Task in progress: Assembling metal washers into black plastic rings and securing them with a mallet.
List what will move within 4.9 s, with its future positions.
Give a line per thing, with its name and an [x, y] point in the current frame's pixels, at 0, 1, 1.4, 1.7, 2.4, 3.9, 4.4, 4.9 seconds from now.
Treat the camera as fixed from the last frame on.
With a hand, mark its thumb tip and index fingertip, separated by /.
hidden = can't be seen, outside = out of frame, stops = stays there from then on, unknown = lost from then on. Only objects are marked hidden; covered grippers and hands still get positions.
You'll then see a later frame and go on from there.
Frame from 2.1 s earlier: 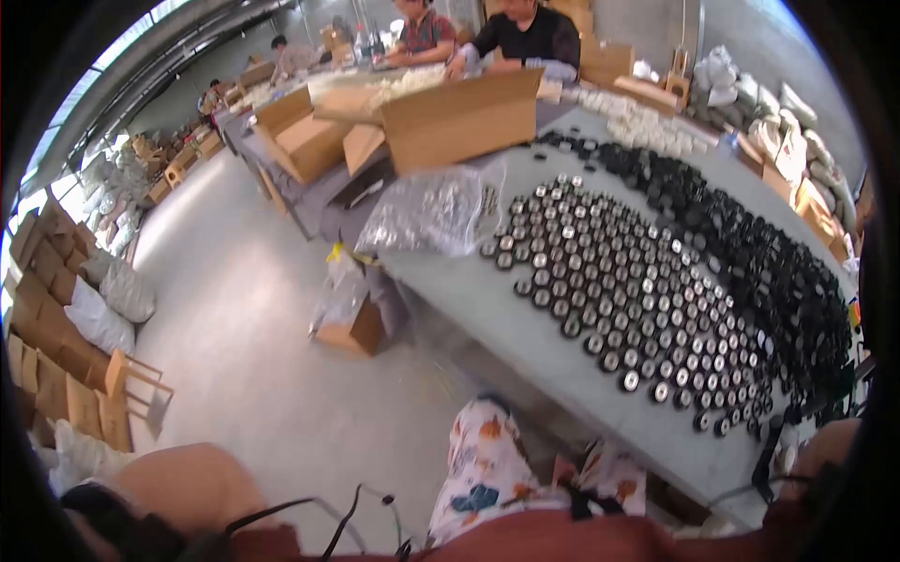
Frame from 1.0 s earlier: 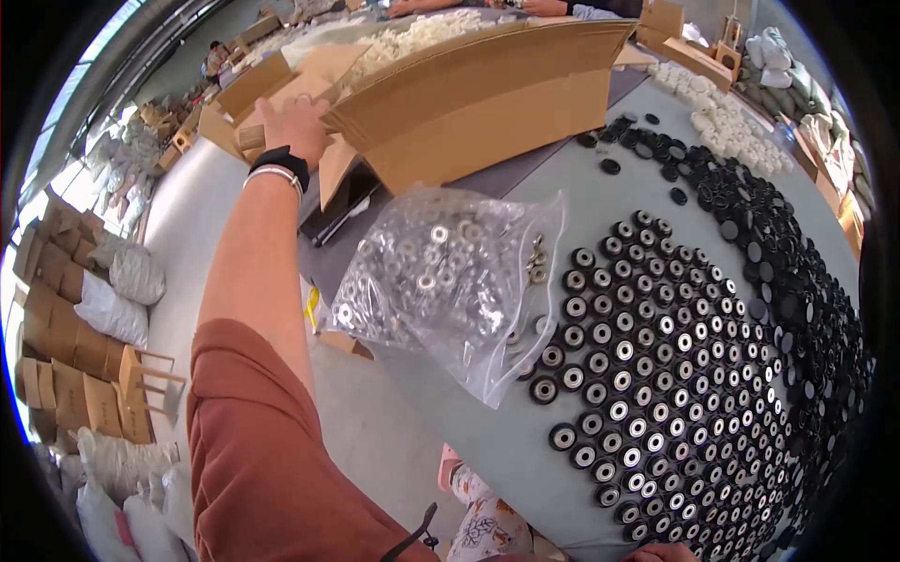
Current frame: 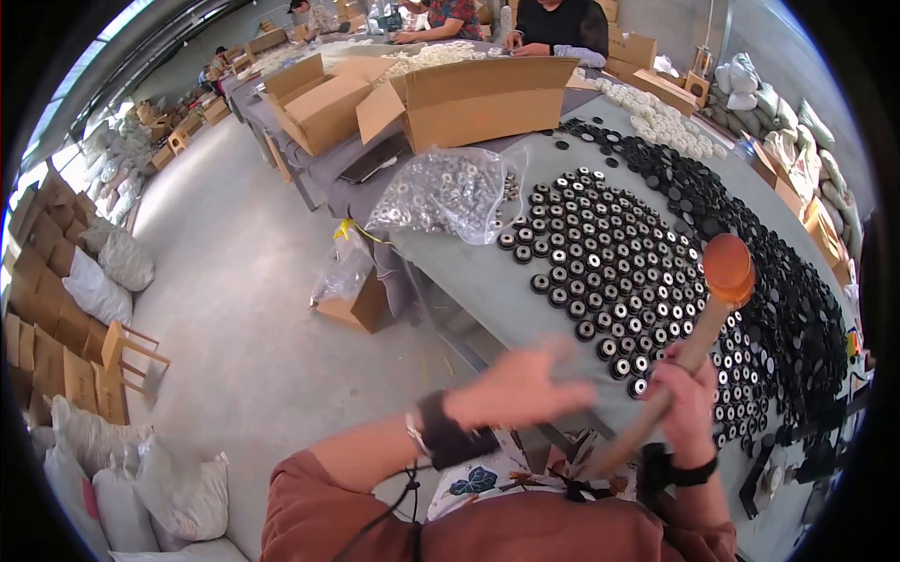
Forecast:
orange-headed mallet with wooden handle: [702, 337] [665, 453] [661, 454] [656, 453] [667, 437] [729, 487] [725, 507] [709, 514]
clear plastic bag of metal washers: [450, 194] [465, 185] [483, 173] [477, 181] [508, 175] stops
left hand: [568, 380]/[548, 339] [466, 235]/[433, 170] [470, 226]/[446, 165] [472, 233]/[445, 176] [488, 314]/[577, 187] [774, 426]/[790, 382] [744, 385]/[747, 372] [747, 384]/[751, 379]
right hand: [662, 368]/[670, 357] [651, 473]/[654, 462] [651, 473]/[654, 466] [644, 478]/[651, 466] [651, 471]/[655, 460] [713, 500]/[716, 501] [706, 516]/[711, 515] [704, 521]/[712, 509]

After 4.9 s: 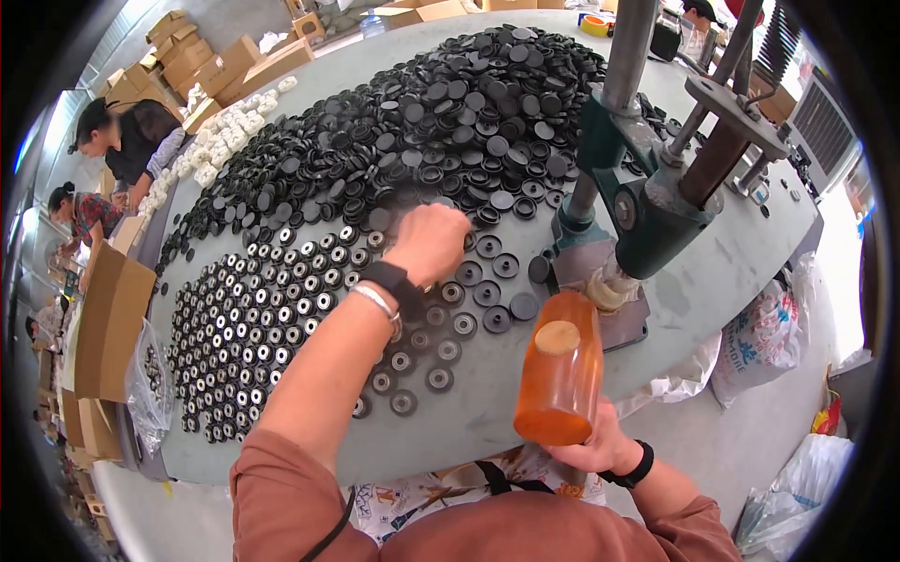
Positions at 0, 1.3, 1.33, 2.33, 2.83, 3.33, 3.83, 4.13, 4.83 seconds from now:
orange-headed mallet with wooden handle: [562, 407] [584, 393] [583, 394] [579, 400] [566, 393] [571, 389] [569, 355] [516, 270] [445, 199]
black plastic ring: hidden [441, 219] [441, 219] [441, 219] [443, 219] [446, 250] [429, 254] stops
left hand: [450, 247]/[454, 232] [413, 256]/[414, 237] [413, 259]/[416, 239] [415, 247]/[397, 244] [446, 227]/[449, 209] [447, 234]/[439, 235] [396, 452]/[391, 429] [376, 463]/[358, 431] [388, 462]/[362, 419]
right hand: [547, 443]/[544, 420] [547, 440]/[546, 424] [547, 439]/[546, 423] [549, 441]/[545, 422] [542, 437]/[545, 409] [545, 433]/[548, 412] [550, 417]/[562, 391] [508, 354]/[517, 268] [432, 228]/[446, 198]

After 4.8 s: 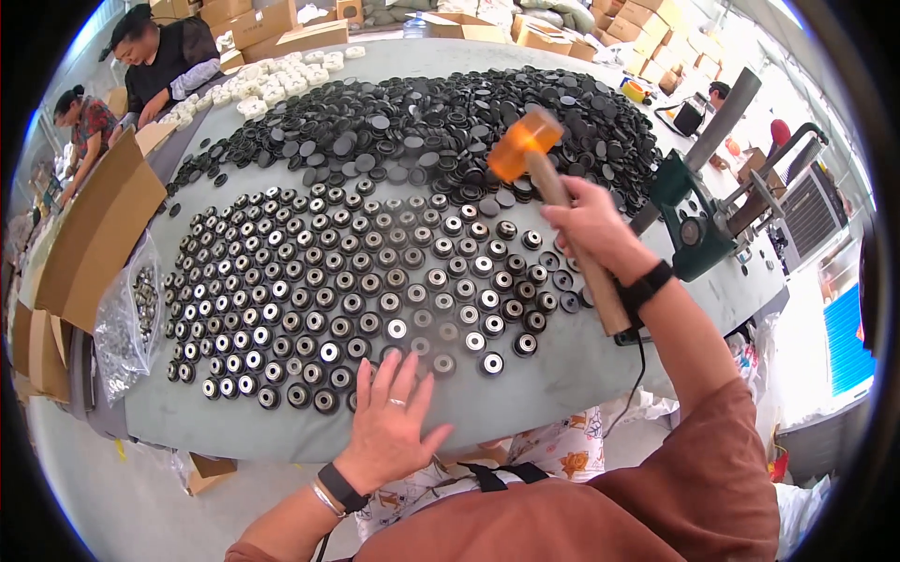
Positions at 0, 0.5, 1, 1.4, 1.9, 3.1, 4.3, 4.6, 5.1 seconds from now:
orange-headed mallet with wooden handle: [553, 192] [594, 242] [577, 229] [581, 246] [582, 207] [545, 239] [592, 248] [590, 293] [596, 323]
right hand: [542, 211]/[546, 193] [615, 316]/[622, 271] [604, 285]/[599, 236] [610, 283]/[602, 257] [612, 275]/[609, 229] [589, 304]/[580, 265] [620, 336]/[615, 291] [621, 348]/[619, 305] [624, 398]/[625, 355]

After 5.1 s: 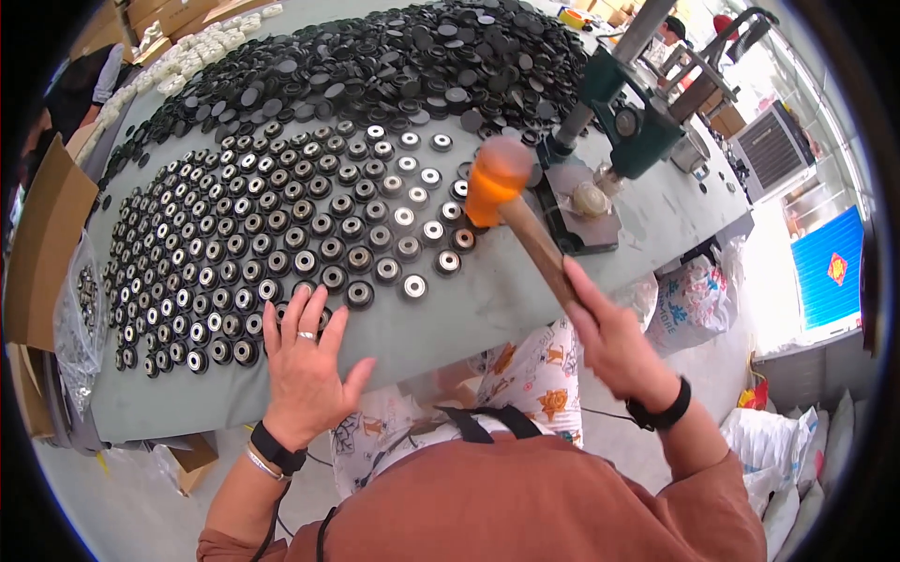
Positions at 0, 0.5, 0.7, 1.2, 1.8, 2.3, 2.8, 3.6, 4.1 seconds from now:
orange-headed mallet with wooden handle: [529, 232] [501, 222] [509, 207] [531, 244] [528, 262] [536, 238] [509, 207] [469, 217] [475, 139]
right hand: [575, 315]/[569, 267] [549, 297]/[541, 248] [566, 288]/[556, 238] [590, 333]/[581, 286] [585, 374]/[577, 318] [600, 358]/[590, 295] [568, 332]/[561, 271] [539, 296]/[528, 244] [538, 242]/[528, 186]

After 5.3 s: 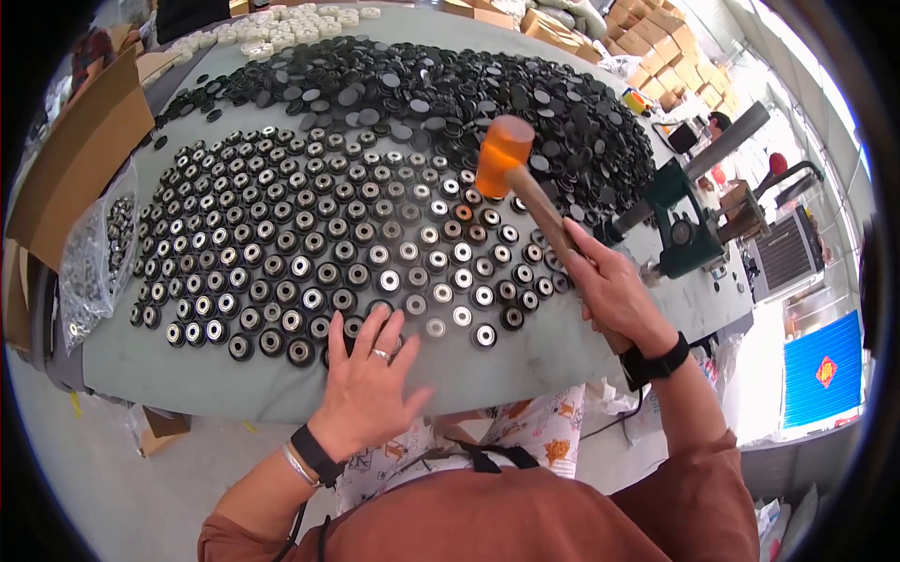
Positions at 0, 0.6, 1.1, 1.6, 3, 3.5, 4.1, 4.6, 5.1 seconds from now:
orange-headed mallet with wooden handle: [537, 205] [546, 158] [587, 217] [552, 248] [559, 255] [547, 252] [534, 230] [545, 229] [545, 229]
left hand: [425, 392]/[412, 342] [429, 386]/[414, 335] [431, 391]/[414, 343] [409, 392]/[399, 344] [414, 394]/[404, 343] [385, 363]/[380, 310] [405, 371]/[380, 309] [386, 347]/[370, 286] [485, 382]/[495, 337]
right hand: [572, 256]/[567, 222] [564, 229]/[559, 200] [558, 320]/[569, 300] [531, 344]/[535, 317] [532, 355]/[540, 330] [522, 332]/[524, 306] [511, 263]/[526, 267] [575, 349]/[583, 347] [547, 384]/[561, 373]

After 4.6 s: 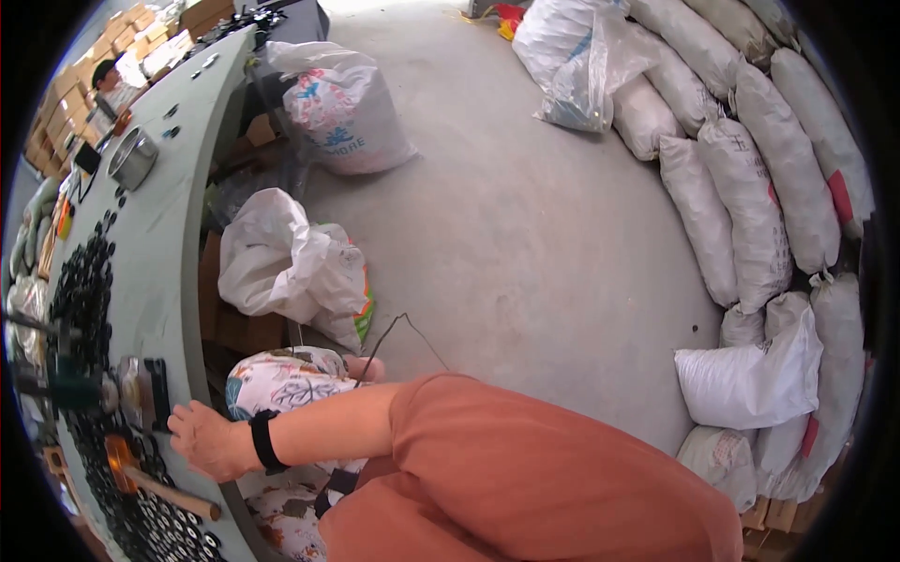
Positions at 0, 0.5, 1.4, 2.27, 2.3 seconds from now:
left hand: outside [248, 529]/[216, 520] [255, 499]/[214, 471] [240, 459]/[194, 433] [238, 460]/[191, 433]
right hand: [195, 462]/[193, 447] [253, 429]/[243, 409] [357, 307]/[331, 282] [405, 333]/[407, 317] [412, 329]/[415, 312]

